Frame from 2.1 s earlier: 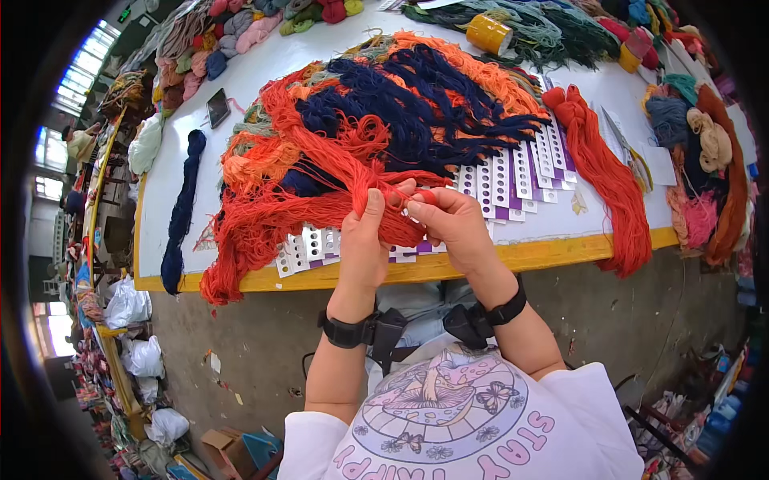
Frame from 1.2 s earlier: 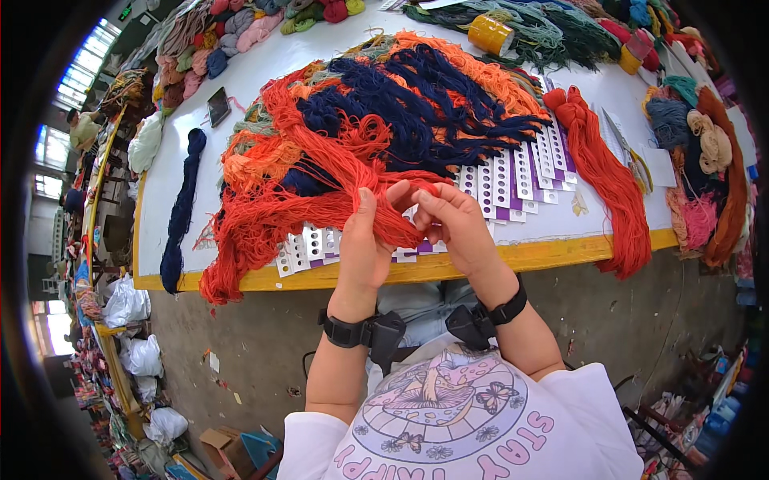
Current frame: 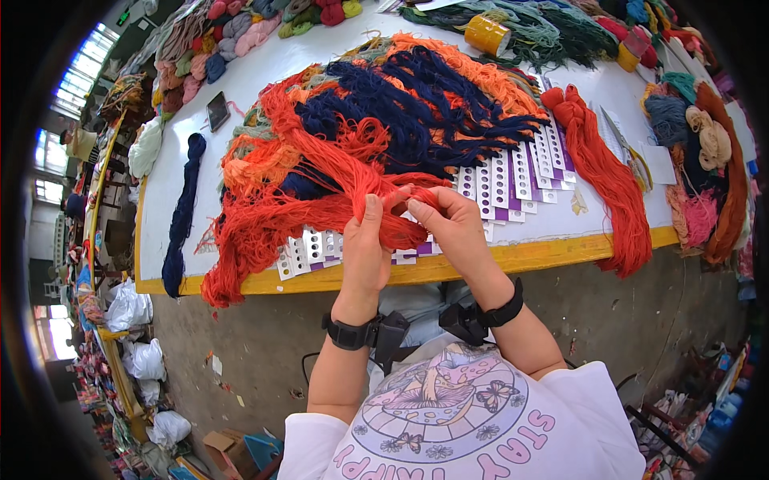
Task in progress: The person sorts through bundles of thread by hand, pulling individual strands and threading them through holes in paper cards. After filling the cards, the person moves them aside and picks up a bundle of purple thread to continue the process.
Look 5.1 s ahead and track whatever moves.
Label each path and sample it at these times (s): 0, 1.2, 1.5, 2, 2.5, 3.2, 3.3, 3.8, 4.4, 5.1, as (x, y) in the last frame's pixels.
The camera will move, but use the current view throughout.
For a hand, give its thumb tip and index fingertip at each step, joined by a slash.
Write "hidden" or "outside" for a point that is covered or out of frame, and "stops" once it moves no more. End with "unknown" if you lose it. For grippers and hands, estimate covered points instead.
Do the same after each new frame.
large loose red thread bundle: (348, 180) (352, 182) (351, 179) (349, 181) (344, 179) (301, 164) (298, 175) (329, 125) (376, 151) (375, 152)
thin bunch of red strands: hidden hidden hidden hidden hidden (584, 169) (607, 214) (586, 201) (565, 210) (565, 209)
left hand: (367, 193)/(408, 189) (383, 206)/(404, 194) (382, 205)/(393, 197) (376, 205)/(390, 199) (381, 202)/(396, 192) (171, 178)/(171, 175) (141, 177)/(140, 174) (428, 136)/(436, 133) (459, 184)/(455, 182) (459, 183)/(463, 186)
right hand: (410, 207)/(408, 203) (409, 217)/(413, 211) (406, 219)/(410, 210) (416, 221)/(412, 210) (404, 209)/(400, 208) (702, 203)/(700, 214) (720, 246)/(719, 255) (537, 153)/(516, 166) (476, 178)/(472, 177) (477, 180)/(479, 177)

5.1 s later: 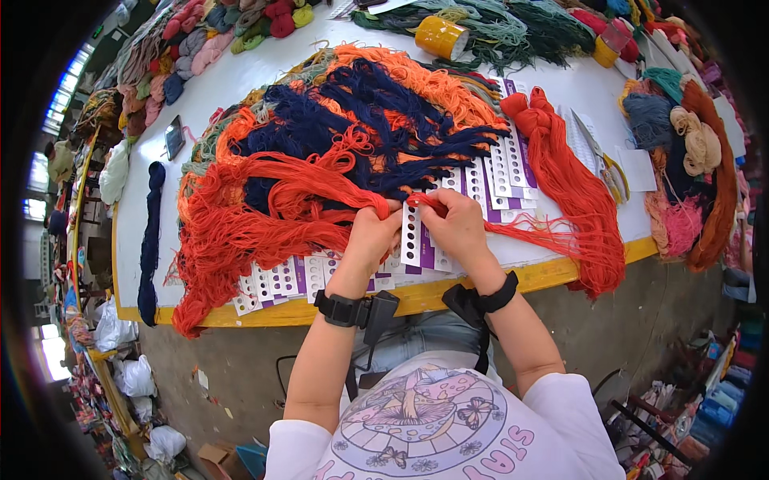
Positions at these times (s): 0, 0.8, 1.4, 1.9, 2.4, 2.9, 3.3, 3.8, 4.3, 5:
large loose red thread bundle: (315, 184) (320, 181) (319, 182) (270, 199) (298, 189) (293, 192) (265, 204) (274, 213) stops
thin bunch of red strands: (523, 234) (517, 229) (517, 225) (358, 192) (392, 210) (390, 210) (370, 215) hidden hidden hidden
white and purple punched card: (411, 236) (415, 240) (415, 248) (411, 239) (409, 243) (408, 247) (388, 248) hidden hidden hidden
left hand: (405, 210)/(411, 212) (398, 208)/(395, 214) (409, 228)/(410, 230) (207, 151)/(217, 143) (390, 211)/(393, 203) (367, 208)/(361, 210) (293, 191)/(348, 189) (314, 218)/(352, 214) (326, 219)/(351, 219) (327, 220)/(352, 223)
right hand: (424, 207)/(427, 202) (430, 199)/(422, 204) (423, 215)/(418, 206) (428, 204)/(426, 201) (411, 218)/(412, 208) (410, 215)/(410, 199) (386, 219)/(387, 209) (372, 234)/(365, 236) (374, 236)/(367, 238) (366, 241)/(363, 242)

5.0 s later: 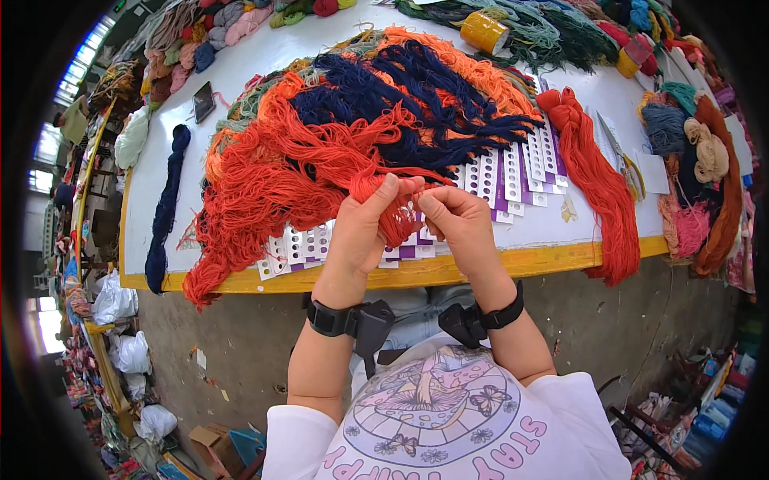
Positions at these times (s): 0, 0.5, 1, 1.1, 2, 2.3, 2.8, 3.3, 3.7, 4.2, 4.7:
large loose red thread bundle: (334, 162) (335, 165) (332, 165) (334, 166) (338, 163) (336, 163) (334, 165) (336, 166) (338, 166) (314, 179) (241, 221)
thin bunch of red strands: hidden hidden hidden hidden hidden hidden hidden hidden hidden (518, 164) (586, 270)
left hand: (385, 176)/(407, 183) (400, 184)/(415, 185) (378, 170)/(409, 181) (383, 171)/(415, 179) (404, 185)/(416, 186) (399, 184)/(412, 187) (370, 176)/(403, 181) (380, 175)/(422, 180) (389, 181)/(417, 182) (244, 180)/(252, 179) (136, 210)/(135, 209)
right hand: (420, 201)/(415, 203) (425, 206)/(419, 202) (424, 197)/(414, 198) (415, 201)/(408, 201) (417, 205)/(412, 199) (412, 212)/(410, 208) (446, 182)/(433, 183) (411, 205)/(410, 203) (415, 200)/(410, 195) (616, 174)/(614, 163) (709, 291)/(707, 296)

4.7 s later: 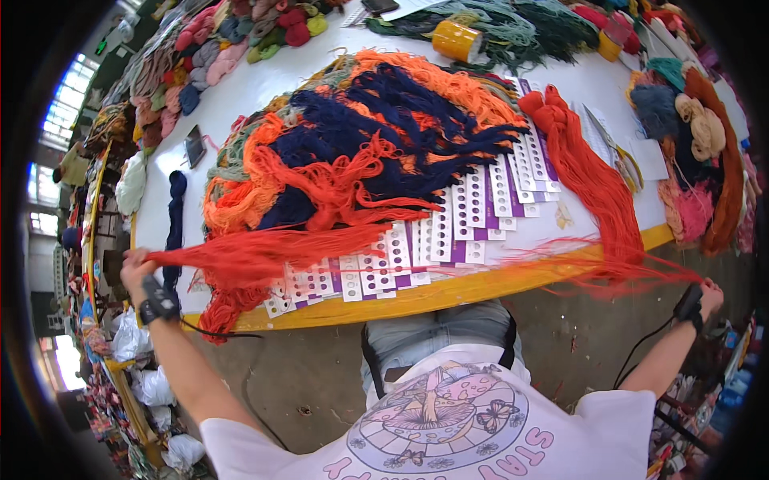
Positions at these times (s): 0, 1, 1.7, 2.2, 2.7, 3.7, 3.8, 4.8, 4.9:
large loose red thread bundle: (252, 254) (325, 213) (226, 253) (191, 270) (239, 250) (224, 268) (225, 271) (321, 254) (323, 249)
thin bunch of red strands: (595, 269) (565, 244) (483, 271) (527, 293) (545, 261) (652, 248) (653, 249) (632, 95) (608, 129)
left hand: (150, 251)/(149, 250) (423, 178)/(424, 164) unknown
right hand: (720, 276)/(718, 281) (475, 194)/(465, 185) (353, 314)/(352, 301) (439, 223)/(426, 229) (615, 212)/(609, 213) (711, 245)/(710, 247) (713, 248)/(711, 248) unknown

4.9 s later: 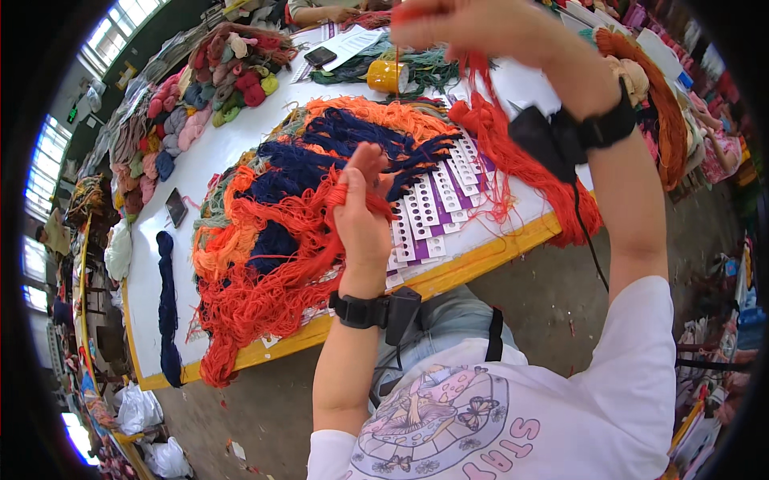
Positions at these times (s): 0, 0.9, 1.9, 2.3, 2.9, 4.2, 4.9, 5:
large loose red thread bundle: (294, 264) (188, 313) (312, 236) (312, 243) (315, 242) (310, 233) (303, 229) (304, 224)
thin bunch of red strands: (483, 90) (596, 116) (481, 179) (482, 185) (481, 185) (474, 184) (394, 211) (401, 212)
left hand: (351, 168)/(368, 149) (65, 268)/(65, 268) (408, 202)/(406, 204) (406, 211)/(401, 215) (411, 215)/(414, 214) (396, 210)/(397, 212) stops
right hand: (398, 46)/(389, 45) (641, 33)/(638, 38) (413, 202)/(411, 197) (419, 199)/(418, 199) (419, 205)/(419, 203) (419, 201)/(413, 195) (409, 209)/(410, 207) (409, 209)/(410, 205)

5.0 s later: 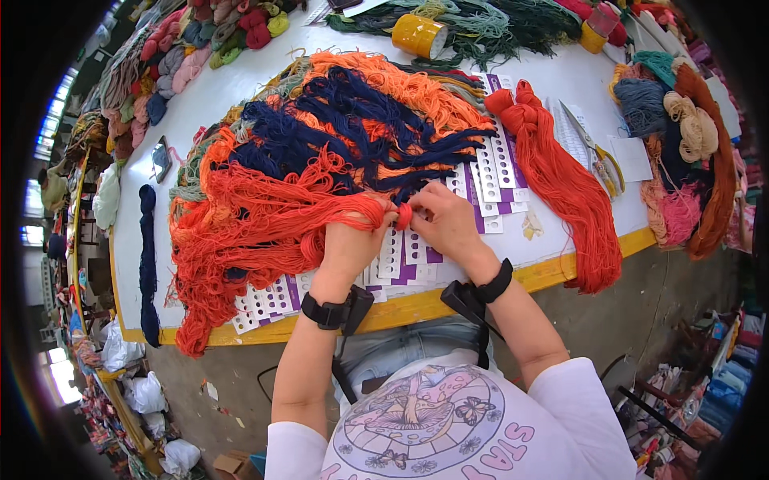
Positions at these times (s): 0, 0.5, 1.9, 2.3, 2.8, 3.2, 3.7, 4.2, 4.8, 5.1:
large loose red thread bundle: (282, 216) (251, 223) (266, 274) (261, 276) stops
thin bunch of red strands: (401, 215) (362, 210) hidden hidden hidden hidden hidden hidden hidden hidden
left hand: (390, 216)/(390, 211) (319, 205)/(322, 199) (318, 264)/(371, 253) (315, 267)/(347, 258) (300, 257)/(341, 262) (308, 265)/(345, 255) (324, 272)/(342, 258) (324, 267)/(336, 260) (315, 261)/(333, 254) (294, 260)/(331, 257)
right hand: (411, 211)/(414, 207) (411, 219)/(411, 197) (355, 282)/(351, 276) (364, 279)/(361, 275) (372, 265)/(361, 269) (351, 277)/(352, 267) (350, 282)/(348, 277) (355, 276)/(352, 268) (353, 278)/(352, 268) (361, 273)/(355, 271)

